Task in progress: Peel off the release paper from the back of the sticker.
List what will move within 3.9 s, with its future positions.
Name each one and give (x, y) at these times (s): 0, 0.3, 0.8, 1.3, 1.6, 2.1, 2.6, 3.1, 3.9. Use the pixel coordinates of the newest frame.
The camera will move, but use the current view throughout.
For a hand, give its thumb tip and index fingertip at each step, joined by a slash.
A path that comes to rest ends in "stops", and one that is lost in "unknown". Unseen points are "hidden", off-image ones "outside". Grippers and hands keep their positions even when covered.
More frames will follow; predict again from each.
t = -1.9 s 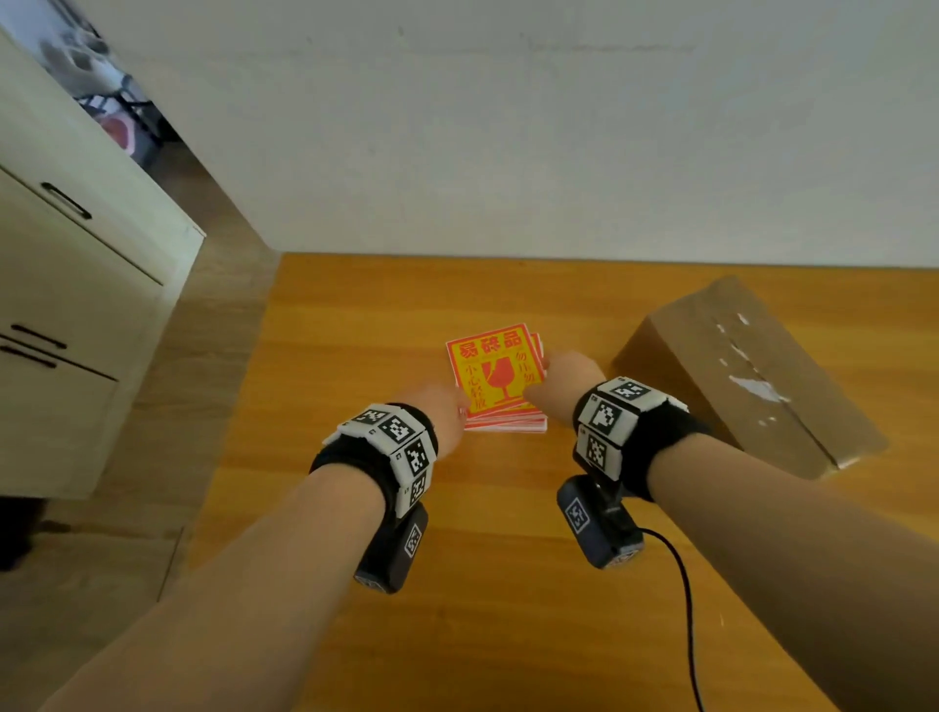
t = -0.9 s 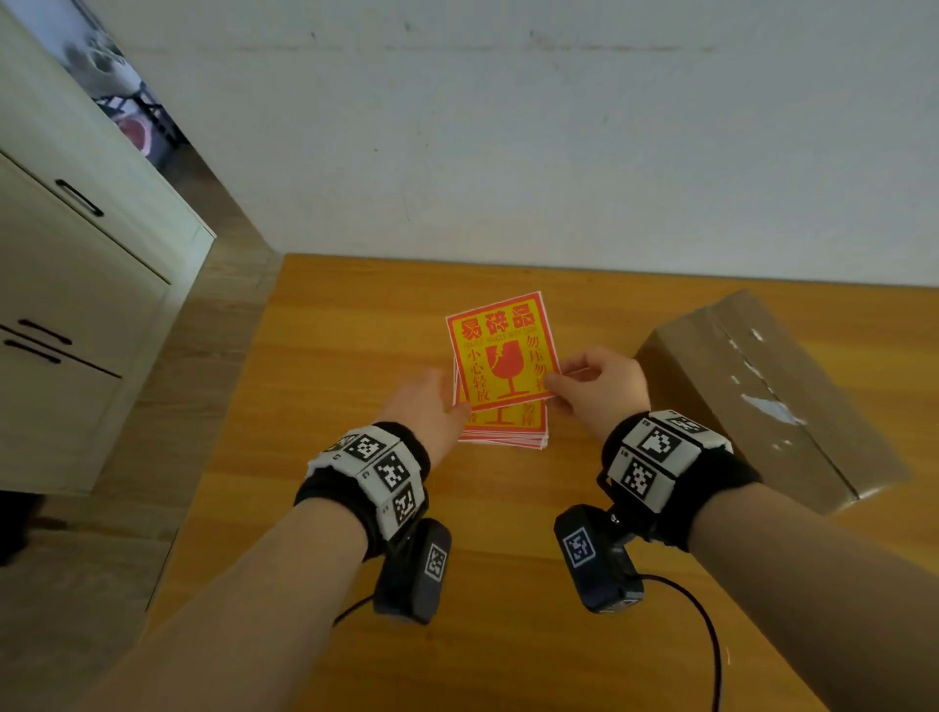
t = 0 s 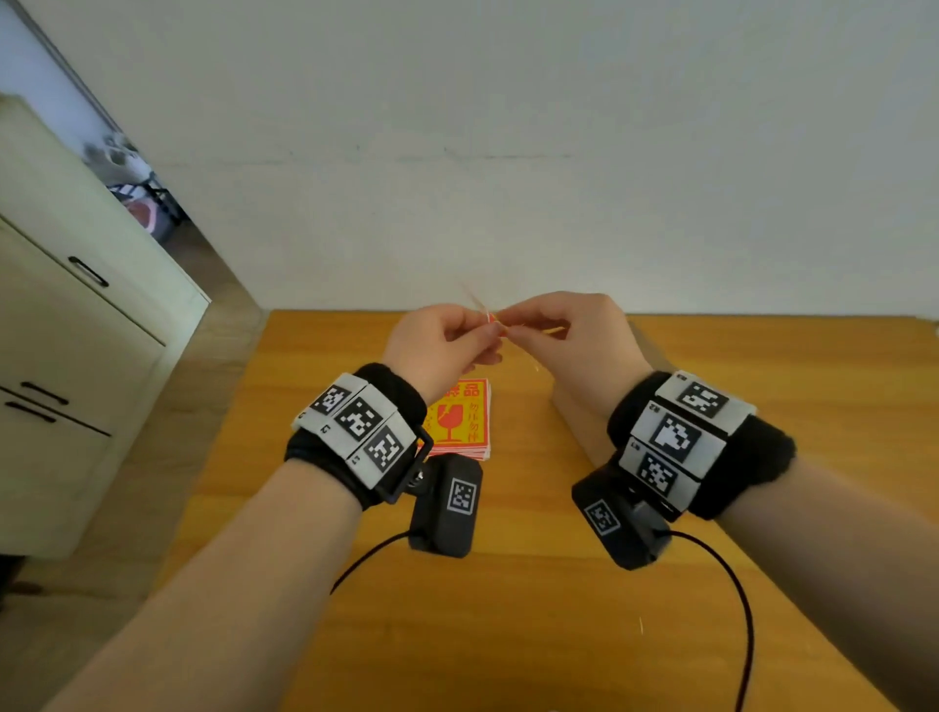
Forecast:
red and yellow fragile sticker: (489, 313) (530, 353) (544, 364) (550, 366) (553, 370) (550, 377) (559, 374) (559, 374) (549, 376)
left hand: (499, 319)/(505, 330) (532, 319)/(539, 338) (541, 339)/(549, 333) (546, 343)/(551, 333) (552, 343)/(555, 337) (546, 347)/(551, 337) (556, 343)/(558, 344) (548, 341)/(552, 340) (542, 345)/(548, 344)
right hand: (508, 319)/(496, 310) (538, 326)/(523, 314) (560, 334)/(544, 317) (561, 337)/(547, 321) (562, 340)/(548, 325) (563, 344)/(546, 329) (560, 344)/(546, 328) (559, 347)/(547, 330) (565, 335)/(548, 336)

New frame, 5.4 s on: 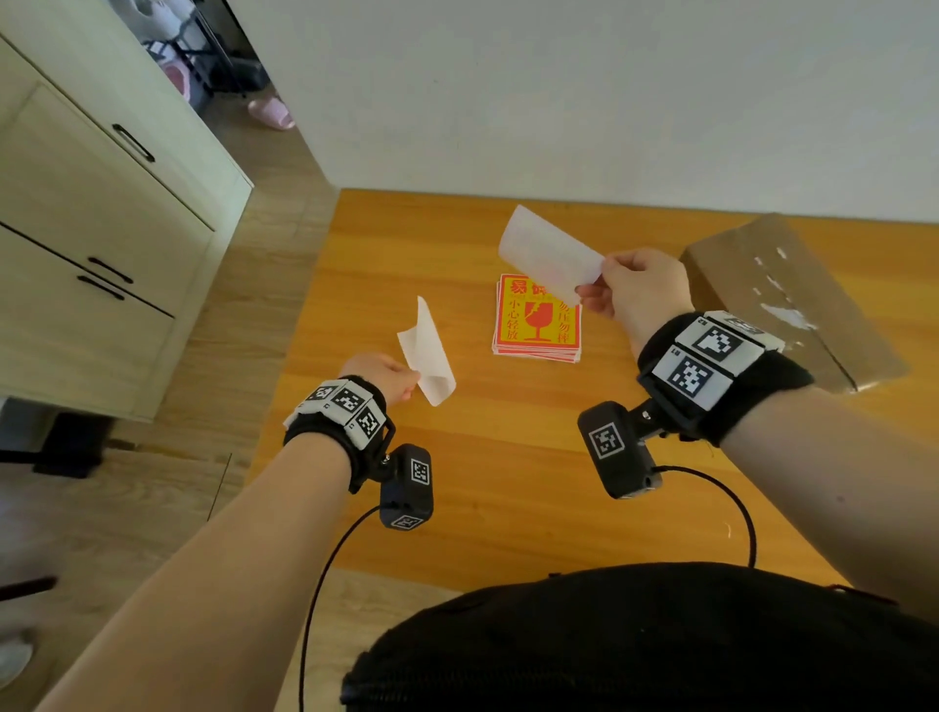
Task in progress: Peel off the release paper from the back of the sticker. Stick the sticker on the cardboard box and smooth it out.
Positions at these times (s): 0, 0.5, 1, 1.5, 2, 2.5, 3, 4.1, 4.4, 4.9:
red and yellow fragile sticker: (549, 254) (536, 248) (642, 190) (783, 223) (897, 230) (884, 291) outside outside outside outside
white release paper: (427, 354) (448, 350) stops
brown cardboard box: (785, 301) (785, 301) (785, 301) (785, 301) (785, 301) (874, 352) outside (847, 273) (829, 271) (831, 295)
left hand: (414, 372)/(416, 389) (486, 297)/(473, 324) (604, 227)/(603, 246) (729, 217)/(698, 235) (756, 250)/(719, 197) (801, 420)/(724, 276) (808, 273)/(765, 198) (859, 294)/(742, 236) (814, 294)/(751, 225) (732, 277)/(800, 230)
right hand: (610, 261)/(598, 264) (594, 252)/(579, 253) (674, 251)/(669, 228) (859, 215)/(841, 213) outside/(925, 271) (910, 316)/(913, 325) outside outside outside outside

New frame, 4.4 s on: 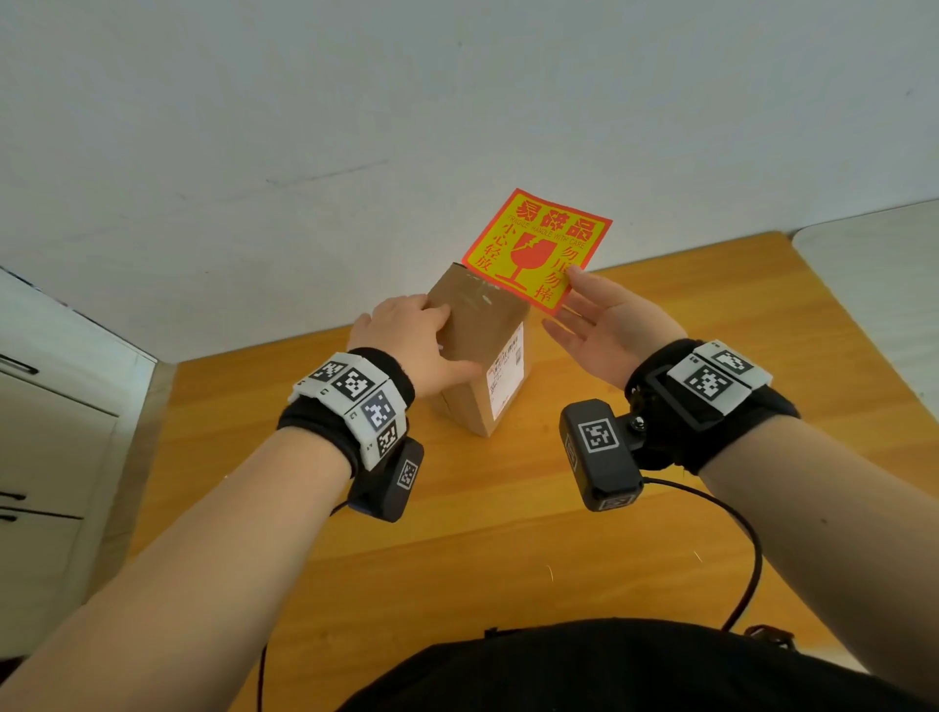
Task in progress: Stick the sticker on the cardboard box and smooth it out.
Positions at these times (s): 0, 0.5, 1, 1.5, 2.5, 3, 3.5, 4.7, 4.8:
red and yellow fragile sticker: (537, 250) (541, 256) (531, 270) (530, 256) (515, 299) (493, 361) (492, 381) (491, 407) (490, 406)
brown cardboard box: (478, 349) (497, 363) (492, 362) (489, 367) (489, 431) (476, 477) stops
left hand: (489, 364)/(452, 319) (436, 367)/(481, 315) (457, 378)/(462, 308) (483, 367)/(453, 303) (467, 394)/(431, 348) (447, 394)/(448, 383) (444, 419)/(436, 407) (448, 449)/(438, 439) (446, 448)/(438, 437)
right hand: (564, 271)/(559, 273) (571, 278)/(563, 278) (563, 286)/(552, 288) (552, 292)/(548, 295) (530, 327)/(534, 333) (528, 368)/(528, 380) (534, 408)/(529, 398) (538, 425)/(541, 416) (538, 422)/(541, 413)

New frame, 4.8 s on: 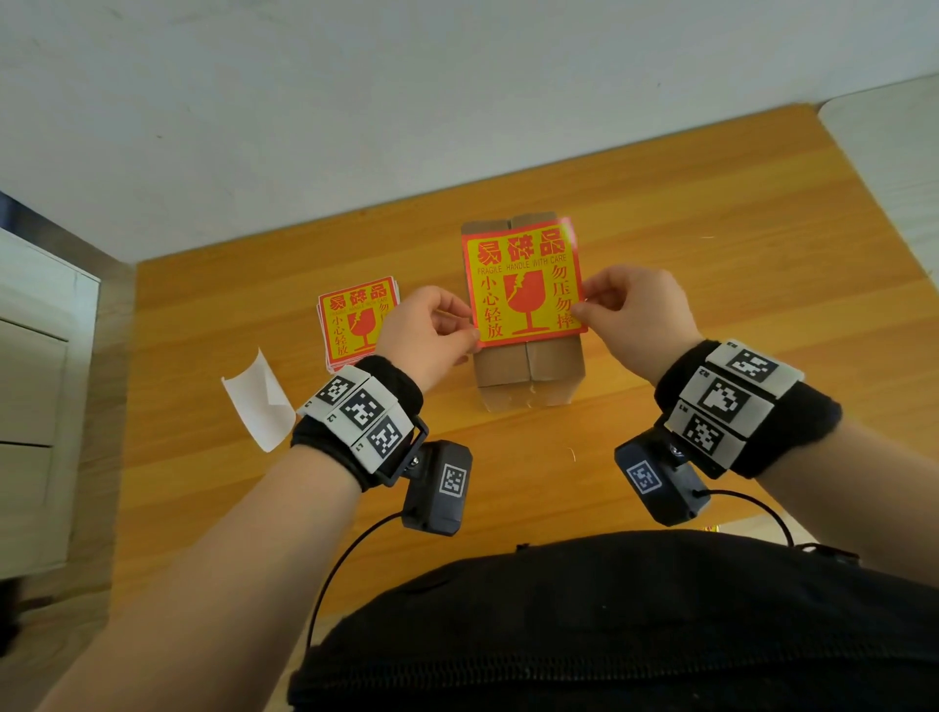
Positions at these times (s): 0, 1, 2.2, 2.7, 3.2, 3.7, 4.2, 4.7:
red and yellow fragile sticker: (524, 283) (524, 288) (527, 290) (526, 292) (539, 291) (531, 293) (506, 291) (513, 297)
left hand: (476, 330)/(471, 316) (476, 331)/(470, 308) (487, 334)/(474, 308) (475, 338)/(466, 321) (531, 312)/(517, 252) (521, 319)/(495, 257) (516, 318)/(493, 258) (510, 311)/(483, 256)
right hand: (576, 299)/(575, 291) (570, 300)/(575, 287) (569, 308)/(575, 294) (570, 311)/(586, 299) (578, 311)/(607, 303) (572, 314)/(603, 316) (510, 300)/(508, 254) (522, 297)/(548, 239)

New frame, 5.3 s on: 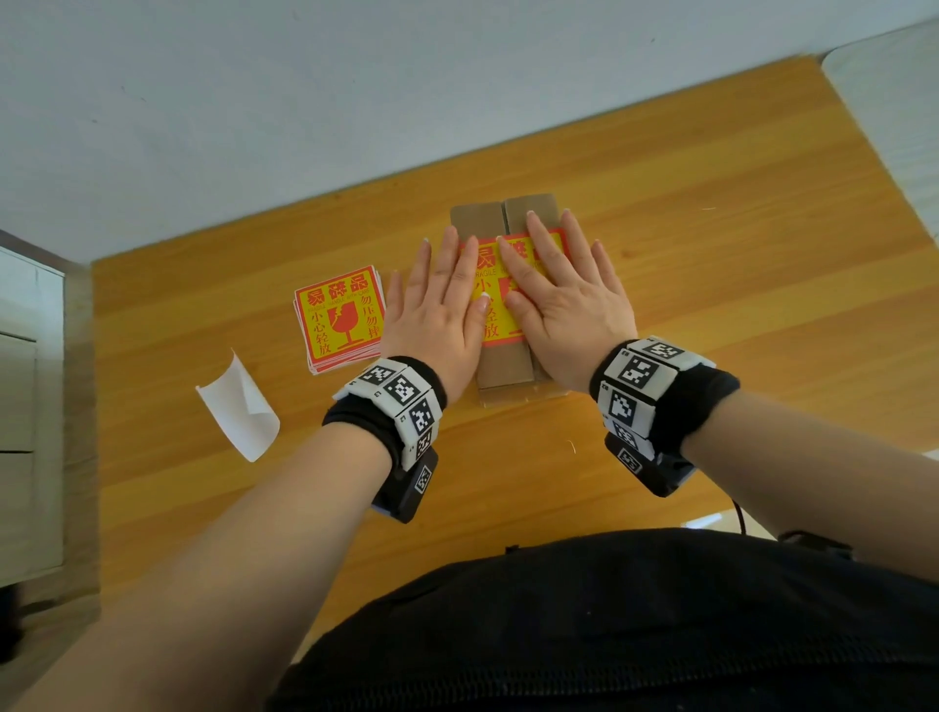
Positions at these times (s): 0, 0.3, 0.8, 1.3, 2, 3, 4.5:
red and yellow fragile sticker: (502, 289) (496, 292) (509, 289) (514, 287) (513, 259) (559, 241) (534, 154)
brown cardboard box: (508, 341) (508, 341) (508, 341) (516, 317) (519, 265) (556, 177) (499, 35)
left hand: (481, 295)/(468, 237) (475, 295)/(465, 238) (479, 295)/(458, 240) (473, 292)/(459, 265) (497, 326)/(425, 196) (491, 265)/(521, 168) (449, 133)/(441, 55)
right hand: (508, 289)/(501, 236) (490, 323)/(479, 264) (519, 304)/(531, 240) (516, 310)/(570, 233) (531, 283)/(558, 192) (572, 174)/(579, 163) (533, 71)/(544, 59)

